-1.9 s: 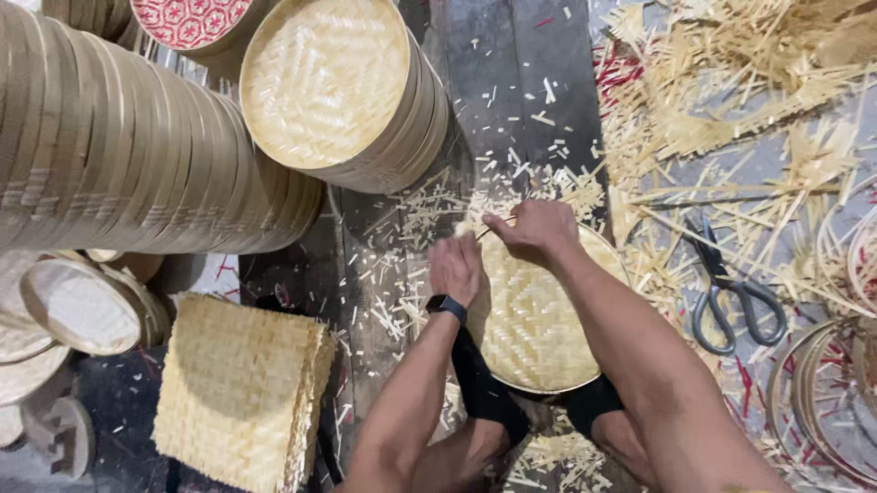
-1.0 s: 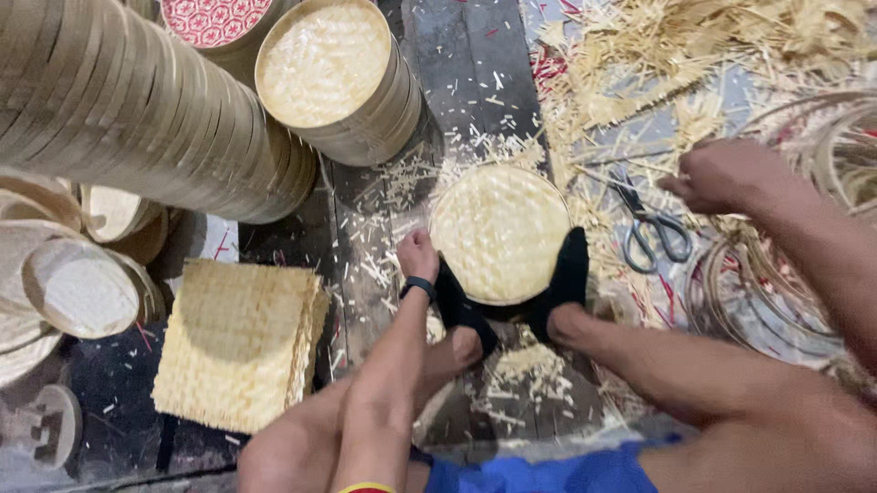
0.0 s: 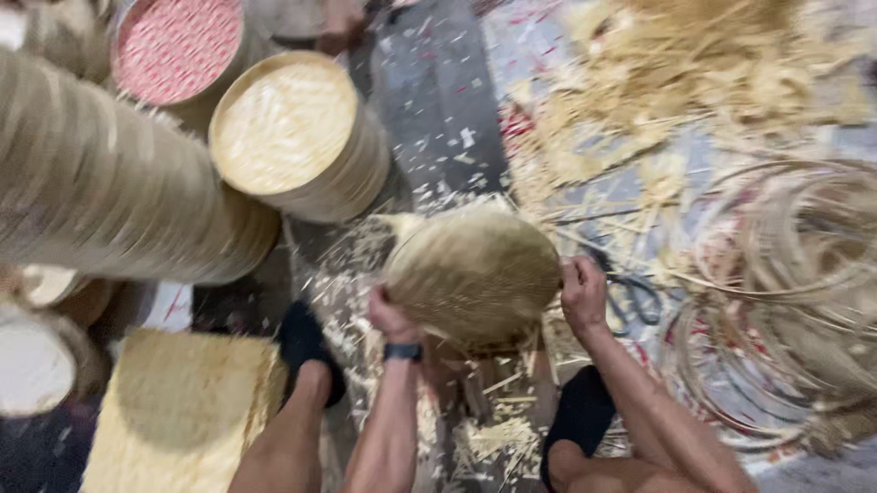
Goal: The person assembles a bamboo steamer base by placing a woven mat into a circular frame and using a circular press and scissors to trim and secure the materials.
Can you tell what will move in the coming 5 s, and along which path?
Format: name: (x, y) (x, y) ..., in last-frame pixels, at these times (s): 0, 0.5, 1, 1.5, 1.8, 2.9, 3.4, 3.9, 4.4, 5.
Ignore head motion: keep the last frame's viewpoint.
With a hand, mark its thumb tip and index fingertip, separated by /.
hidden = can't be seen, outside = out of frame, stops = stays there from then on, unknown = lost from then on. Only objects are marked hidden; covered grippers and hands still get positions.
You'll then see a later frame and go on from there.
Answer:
metal scissors: (619, 285) (619, 285) (617, 272) (597, 290) (600, 314) (555, 301) (555, 299) (546, 287) (532, 285) (531, 276)
round wooden press with handles: hidden (481, 308) (484, 310) (459, 319) (462, 306) (468, 315) (469, 318) (473, 321) stops
woven bamboo mat in circular frame: (473, 274) (477, 305) (478, 307) (456, 320) (460, 307) (468, 313) (471, 318) (474, 323) (473, 328) (471, 330)
left hand: (374, 289)/(385, 288) (418, 284)/(417, 291) (526, 325)/(470, 272) (479, 325)/(441, 275) (498, 313)/(431, 276) (500, 322)/(436, 277) (499, 331)/(444, 276) (499, 346)/(455, 279) (490, 361)/(468, 283) (511, 343)/(451, 290)
right hand: (565, 264)/(556, 267) (556, 279)/(551, 293) (594, 321)/(620, 300) (599, 327)/(617, 314) (590, 338)/(594, 337) (562, 320)/(589, 310) (558, 308)/(582, 298) (545, 299)/(575, 290) (543, 295)/(565, 279) (555, 290)/(570, 289)

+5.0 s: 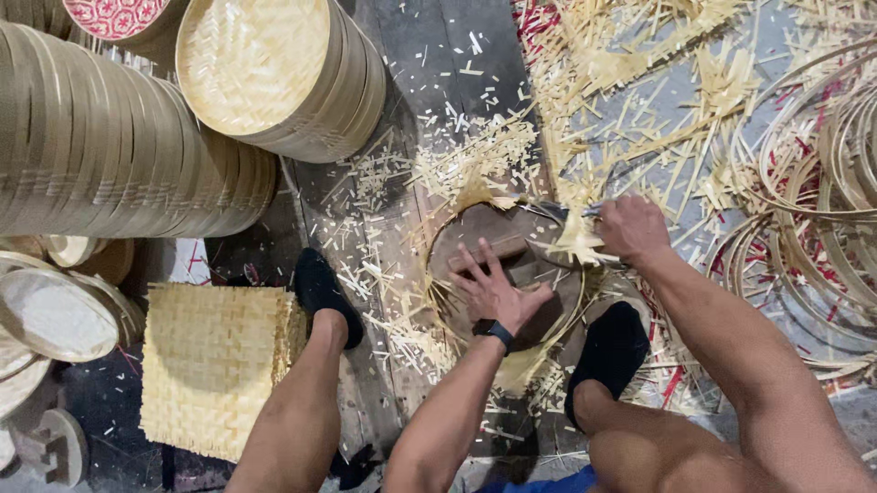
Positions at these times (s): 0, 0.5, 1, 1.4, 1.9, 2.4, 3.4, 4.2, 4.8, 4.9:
metal scissors: (573, 215) (583, 232) (581, 228) (565, 227) (568, 228) (572, 229) (597, 244) (564, 226) (556, 225) (573, 232)
left hand: (549, 291)/(481, 236) (540, 316)/(502, 236) (527, 324)/(508, 238) (542, 272)/(473, 240) (541, 294)/(493, 239) (523, 306)/(506, 245) (503, 323)/(529, 284) (498, 320)/(529, 307) (538, 269)/(464, 249) (539, 280)/(468, 249)
right hand: (601, 227)/(620, 224) (606, 229)/(628, 228) (592, 247)/(628, 230) (587, 240)/(609, 224) (597, 239)/(615, 230) (598, 239)/(607, 228) (602, 247)/(626, 232) (579, 225)/(600, 214) (584, 239)/(609, 230) (586, 247)/(620, 235)

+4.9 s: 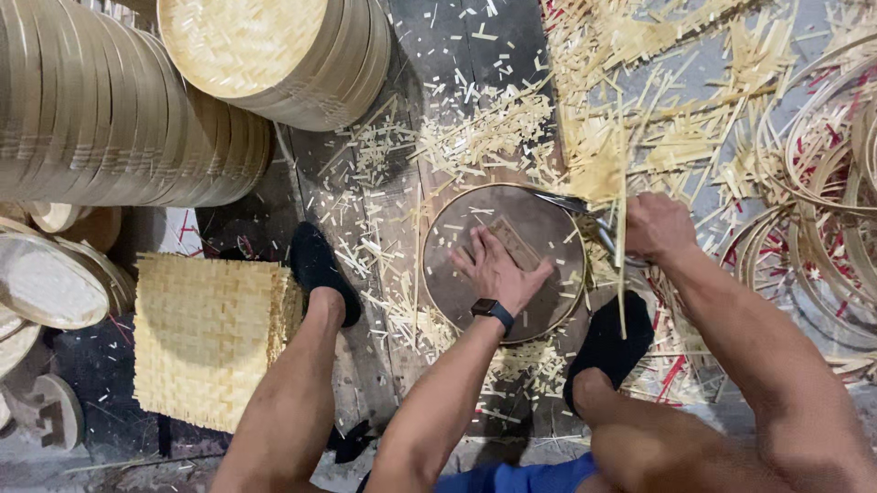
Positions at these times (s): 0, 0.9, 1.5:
metal scissors: (586, 211) (568, 201) (729, 290)
left hand: (548, 261)/(475, 225) (549, 275)/(484, 223) (555, 278)/(491, 226)
right hand: (599, 227)/(636, 216) (632, 211)/(634, 204) (707, 299)/(719, 307)

